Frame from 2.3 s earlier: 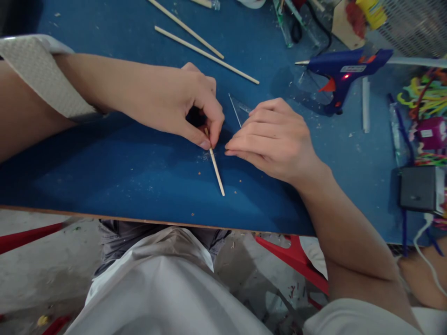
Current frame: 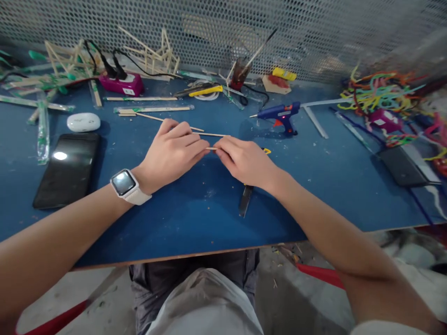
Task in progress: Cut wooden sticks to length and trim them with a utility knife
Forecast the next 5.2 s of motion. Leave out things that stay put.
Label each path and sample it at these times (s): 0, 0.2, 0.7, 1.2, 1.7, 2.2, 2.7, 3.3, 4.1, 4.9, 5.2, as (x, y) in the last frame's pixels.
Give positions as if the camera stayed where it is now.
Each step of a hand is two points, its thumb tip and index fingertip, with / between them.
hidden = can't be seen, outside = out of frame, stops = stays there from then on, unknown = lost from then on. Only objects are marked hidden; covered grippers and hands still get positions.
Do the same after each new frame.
short wooden stick: (208, 148) (212, 155) (211, 162) (213, 165) (213, 166) (211, 163) (213, 165) (215, 168) (218, 164) stops
left hand: (208, 149)/(202, 153) (210, 153)/(203, 158) (210, 162)/(202, 165) (211, 168)/(209, 172) (215, 168)/(204, 177) (212, 165)/(203, 168) (211, 165)/(206, 173) (211, 171)/(207, 179) (224, 165)/(210, 173) (224, 163)/(211, 173) (224, 161)/(208, 174)
right hand: (216, 150)/(212, 154) (217, 157)/(212, 158) (216, 161)/(214, 167) (217, 166)/(214, 173) (217, 169)/(216, 177) (215, 163)/(216, 170) (216, 166)/(218, 172) (218, 170)/(222, 178) (222, 167)/(223, 174) (224, 164)/(222, 173) (224, 163)/(225, 175)

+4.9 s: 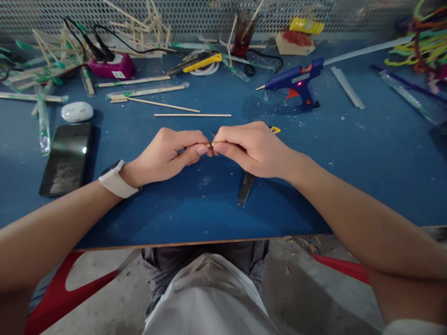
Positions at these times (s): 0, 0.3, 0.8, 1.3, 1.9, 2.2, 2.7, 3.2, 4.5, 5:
short wooden stick: (207, 145) (208, 146) hidden hidden (190, 108) (181, 94) (177, 101) (190, 119) (194, 123) (195, 125)
short wooden stick piece: hidden (214, 147) (230, 122) (224, 133) (224, 133) (224, 133) (224, 133) hidden hidden hidden
yellow and black utility knife: (249, 177) (249, 177) (249, 177) (253, 164) (244, 146) (238, 127) (221, 125) (191, 123) (214, 139) (224, 163)
left hand: (213, 145)/(205, 158) (213, 143)/(202, 160) (202, 123)/(200, 144) unknown
right hand: (213, 147)/(215, 158) (215, 146)/(218, 161) (226, 125)/(222, 129) (245, 177)/(231, 167) (239, 157)/(237, 153) (228, 136)/(224, 131) (203, 98)/(197, 110) (195, 129)/(199, 136) (196, 139)/(206, 141) (197, 128)/(207, 146)

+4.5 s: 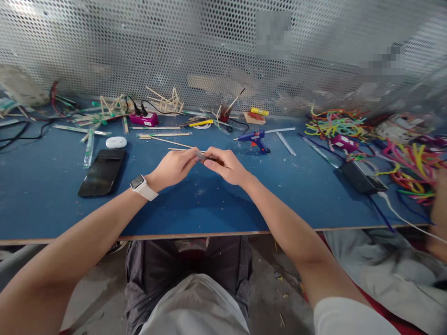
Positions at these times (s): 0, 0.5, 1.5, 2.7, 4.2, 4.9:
yellow and black utility knife: (212, 160) (216, 169) (216, 172) (218, 173) (215, 175) (212, 176)
left hand: (196, 158)/(197, 163) (196, 158)/(195, 166) (199, 160)/(195, 169) (205, 161)/(200, 169) (201, 162)/(202, 169) (196, 159)/(202, 165)
right hand: (201, 161)/(204, 165) (203, 156)/(205, 167) (205, 158)/(206, 170) (207, 155)/(209, 168) (206, 161)/(209, 173) (205, 155)/(206, 170)

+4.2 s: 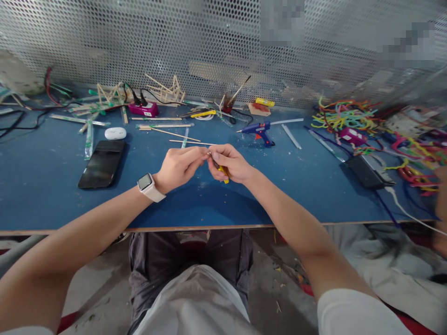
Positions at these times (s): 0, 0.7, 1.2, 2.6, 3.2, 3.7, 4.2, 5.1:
short wooden stick: (207, 153) (205, 149) (204, 148) hidden (202, 140) hidden hidden (192, 139)
yellow and black utility knife: (219, 167) (216, 169) (215, 170) (229, 152) (238, 156) (241, 131) (240, 125) (224, 141)
clear and green plastic wrapper: (185, 140) (185, 140) (185, 140) (185, 140) (215, 134) (222, 108) (218, 110) (222, 109)
left hand: (204, 154)/(205, 162) (199, 151)/(205, 157) (198, 152)/(205, 151) (181, 151)/(180, 142) (198, 143)/(198, 146) (212, 165)/(212, 153) (212, 165)/(212, 152) (199, 146)/(195, 137)
right hand: (210, 152)/(212, 165) (209, 146)/(209, 163) (208, 145)/(208, 163) (218, 126)/(221, 137) (223, 126)/(230, 132) (238, 94)/(242, 96) (222, 98)/(228, 94) (211, 146)/(213, 135)

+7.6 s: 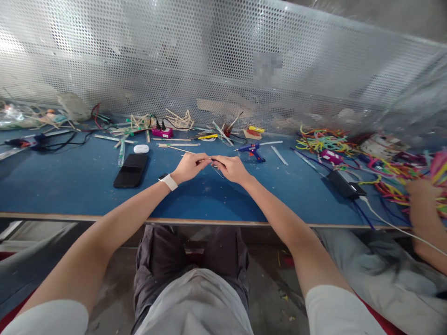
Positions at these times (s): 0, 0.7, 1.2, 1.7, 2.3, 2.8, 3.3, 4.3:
left hand: (211, 164)/(209, 160) (212, 163)/(211, 162) (212, 165)/(212, 161) (211, 164)/(210, 162) (211, 165)/(210, 162) (212, 164)/(210, 164) (214, 158)/(207, 170) (215, 158)/(208, 169)

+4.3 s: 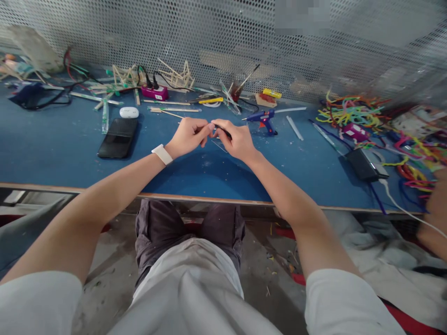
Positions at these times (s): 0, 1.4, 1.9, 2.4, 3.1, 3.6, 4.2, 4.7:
short wooden stick: (211, 126) (212, 123) (213, 122) (214, 123) (199, 122) hidden hidden (157, 110)
yellow and black utility knife: (223, 131) (225, 129) (226, 132) (227, 133) (239, 126) (239, 127) (237, 130) (237, 122)
left hand: (218, 124)/(209, 140) (218, 123)/(207, 137) (219, 126)/(207, 139) (219, 126)/(211, 139) (201, 127)/(196, 127) (177, 124)/(173, 115) (170, 117)/(164, 108) (205, 142)/(214, 141)
right hand: (217, 131)/(209, 122) (219, 130)/(210, 123) (219, 132)/(209, 124) (219, 132)/(209, 126) (230, 123)/(223, 117) (230, 125)/(222, 119) (228, 127)/(220, 121) (230, 123)/(226, 124)

